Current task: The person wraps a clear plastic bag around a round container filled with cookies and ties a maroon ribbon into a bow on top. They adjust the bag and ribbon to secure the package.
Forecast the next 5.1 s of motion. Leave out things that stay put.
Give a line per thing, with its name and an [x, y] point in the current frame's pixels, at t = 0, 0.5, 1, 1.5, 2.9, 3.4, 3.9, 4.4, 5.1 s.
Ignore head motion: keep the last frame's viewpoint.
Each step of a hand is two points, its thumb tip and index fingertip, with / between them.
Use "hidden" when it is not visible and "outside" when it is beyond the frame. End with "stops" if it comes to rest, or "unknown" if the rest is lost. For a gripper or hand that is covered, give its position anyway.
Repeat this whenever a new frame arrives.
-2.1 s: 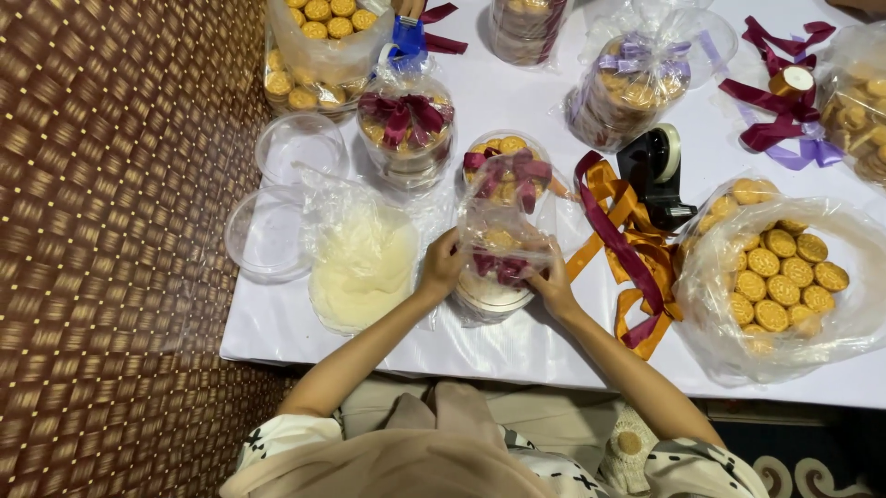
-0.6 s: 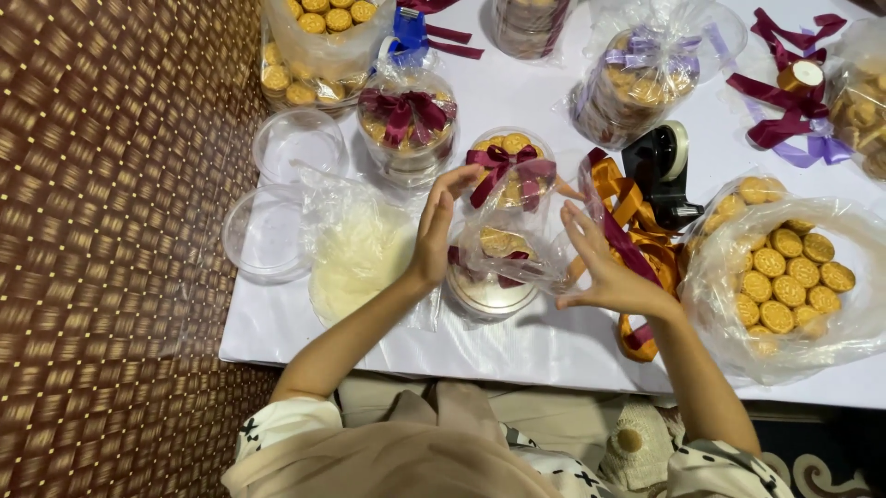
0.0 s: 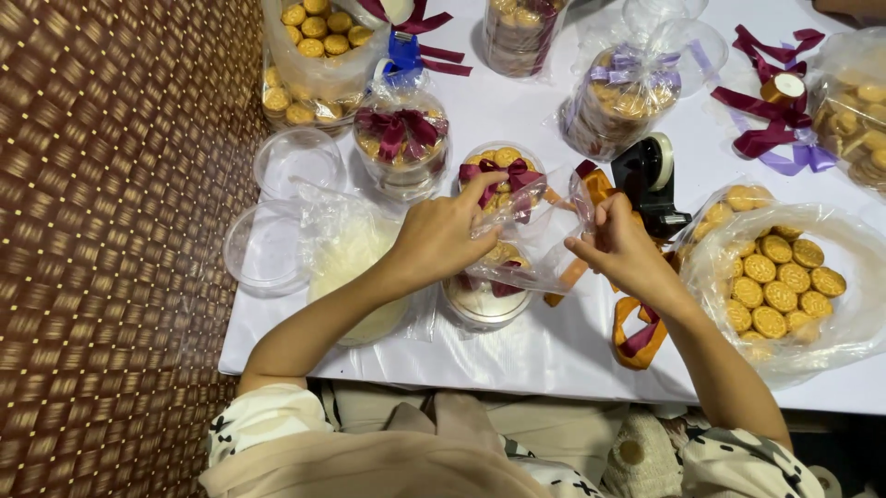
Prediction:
clear plastic wrapping bag: [523, 252] [529, 245] [522, 257] [516, 256] [537, 259] [521, 259] [504, 261] stops
left hand: [500, 238]/[501, 185] [488, 236]/[498, 194] [454, 260]/[465, 202] [424, 270]/[427, 254] [518, 251]/[510, 199] [453, 239]/[454, 241] [428, 233]/[447, 202] [463, 273]/[448, 230] [454, 271]/[452, 225]
right hand: [572, 242]/[599, 220] [576, 223]/[604, 205] [587, 232]/[594, 196] [568, 244]/[542, 238] [603, 239]/[633, 192] [608, 236]/[598, 245] [602, 247]/[586, 240] [539, 284]/[567, 243] [569, 271]/[584, 235]

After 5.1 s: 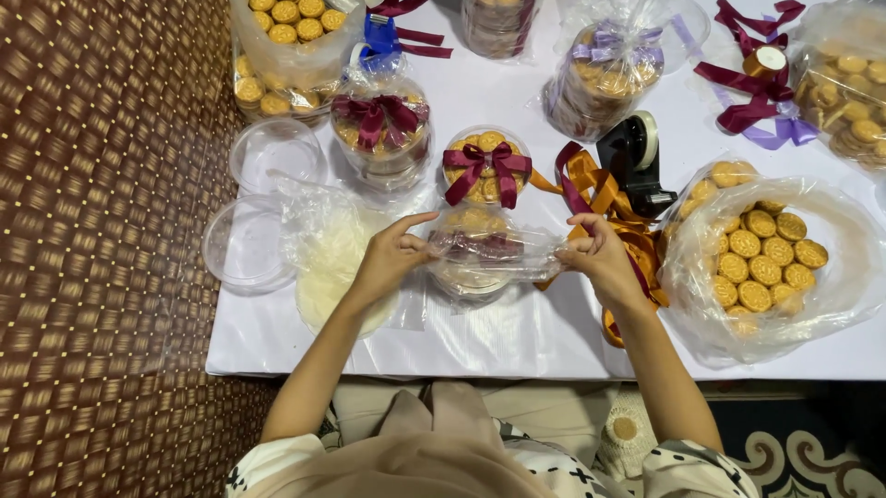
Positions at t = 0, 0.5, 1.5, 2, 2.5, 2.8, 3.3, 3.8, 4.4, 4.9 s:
round cookie container with long-tailed maroon bow: [486, 166] [486, 166] [486, 166] [486, 166] [486, 166] [481, 165] [483, 168] [527, 141] [477, 245] [470, 254]
left hand: [440, 260]/[436, 214] [427, 231]/[419, 214] [478, 291]/[468, 285] [484, 246]/[476, 239] [442, 248]/[453, 216] [437, 177]/[442, 157] [431, 148]/[448, 141] [473, 139]/[479, 106] [441, 251]/[427, 225] [431, 254]/[423, 234]
right hand: [557, 255]/[571, 218] [554, 243]/[551, 239] [491, 225]/[479, 213] [487, 229]/[488, 220] [480, 279]/[468, 247] [522, 155]/[515, 148] [522, 144]/[513, 127] [581, 118]/[565, 87] [524, 210]/[503, 181] [528, 227]/[511, 201]

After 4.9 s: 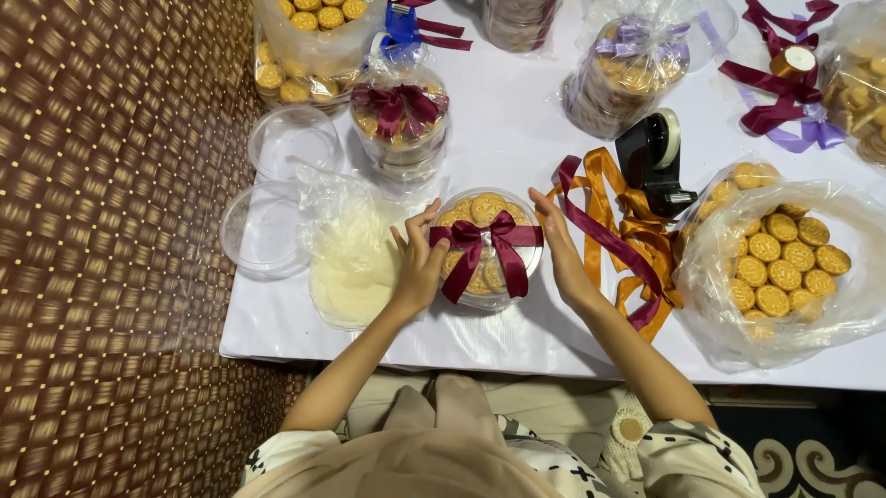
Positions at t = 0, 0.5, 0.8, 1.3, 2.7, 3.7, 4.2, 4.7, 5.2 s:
clear plastic wrapping bag: [487, 302] [506, 291] [508, 290] [504, 283] [502, 270] [494, 279] stops
left hand: [449, 243]/[440, 223] [512, 208]/[517, 177] [514, 220]/[511, 195] [510, 215]/[508, 191] [491, 298]/[511, 280] [498, 295]/[518, 267] [501, 296]/[521, 265] [466, 292]/[462, 287] [455, 276]/[455, 283]
right hand: [548, 218]/[531, 192] [526, 269]/[535, 250] [542, 259]/[540, 254] [546, 241]/[541, 238] [534, 267]/[536, 265] [520, 293]/[520, 290] [503, 290]/[505, 290] [493, 297]/[506, 290] [493, 296]/[502, 293]

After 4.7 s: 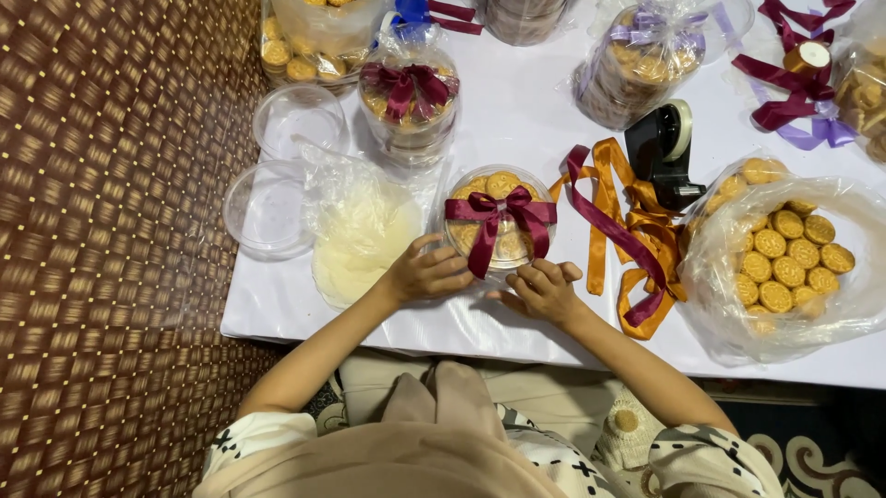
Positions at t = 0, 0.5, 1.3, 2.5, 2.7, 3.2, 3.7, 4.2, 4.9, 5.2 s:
clear plastic wrapping bag: [497, 266] [497, 265] [495, 252] [489, 244] [490, 239] [490, 239] [512, 206] [519, 211] stops
left hand: [471, 280]/[467, 274] [461, 263]/[461, 270] [472, 252]/[477, 228] [455, 187]/[452, 174] [458, 188]/[458, 156] [439, 203]/[430, 225] [447, 145]/[432, 186] [413, 178]/[432, 178] [428, 205]/[453, 183] [421, 212]/[422, 149]
right hand: [497, 286]/[511, 279] [498, 285]/[507, 282] [515, 271]/[516, 257] [493, 209]/[500, 163] [498, 194]/[505, 157] [556, 230]/[557, 221] [599, 171]/[606, 133] [609, 199]/[580, 185] [548, 187]/[529, 189] [588, 201]/[671, 164]

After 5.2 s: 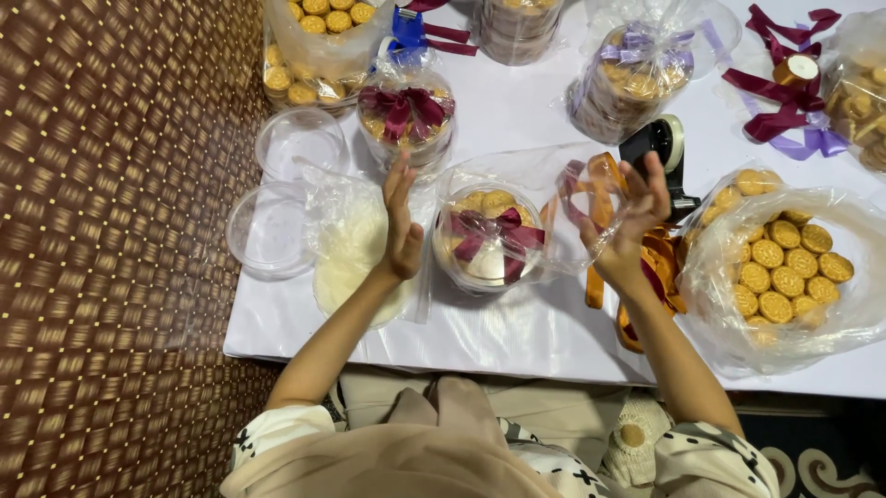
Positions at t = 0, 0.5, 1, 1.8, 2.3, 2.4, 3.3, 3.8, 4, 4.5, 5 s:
clear plastic wrapping bag: [512, 219] [499, 220] [508, 217] [489, 220] [498, 222] [499, 224] [500, 232] [505, 229] [510, 231] [509, 232] [501, 236]
left hand: [416, 229]/[416, 167] [469, 223]/[465, 224] [456, 260]/[443, 151] [496, 226]/[494, 192] [533, 273]/[506, 157] [536, 266]/[516, 159] [533, 253]/[539, 204] [525, 239]/[525, 207] [530, 243]/[527, 201] [521, 240]/[522, 181] [517, 244]/[516, 222]
right hand: [580, 214]/[659, 177] [582, 321]/[560, 285] [592, 270]/[608, 194] [492, 272]/[494, 164] [531, 192]/[502, 175] [523, 193]/[493, 160] [498, 206]/[507, 190] [524, 242]/[547, 229] [529, 185]/[532, 151] [532, 152]/[528, 135] [525, 243]/[520, 217]

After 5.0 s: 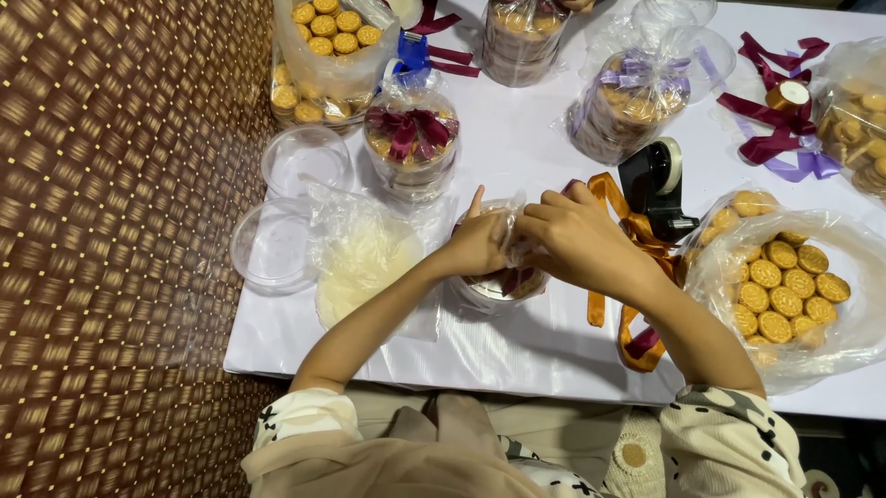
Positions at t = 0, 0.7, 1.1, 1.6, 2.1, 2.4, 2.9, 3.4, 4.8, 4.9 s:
clear plastic wrapping bag: [507, 253] [510, 249] [509, 246] [505, 246] [511, 283] [510, 278] [525, 253] [533, 252] [499, 253] [492, 251]
round cookie container with long-tailed maroon bow: [498, 259] [498, 259] [498, 259] [503, 253] [512, 285] [515, 278] [530, 251] [536, 247] [502, 243] [497, 241]
left hand: [521, 261]/[521, 239] [543, 253]/[548, 234] [544, 249]/[541, 241] [543, 241]/[536, 237] [550, 302]/[554, 309] [548, 264]/[562, 275] [531, 219]/[549, 206] [538, 219]/[560, 189] [507, 243]/[532, 213] [509, 242]/[522, 213]
right hand: [531, 261]/[526, 236] [534, 171]/[523, 159] [537, 244]/[545, 217] [523, 225]/[530, 204] [457, 233]/[442, 254] [502, 215]/[492, 219] [558, 222]/[544, 187] [550, 289]/[579, 247] [505, 320]/[535, 276] [512, 309]/[531, 273]

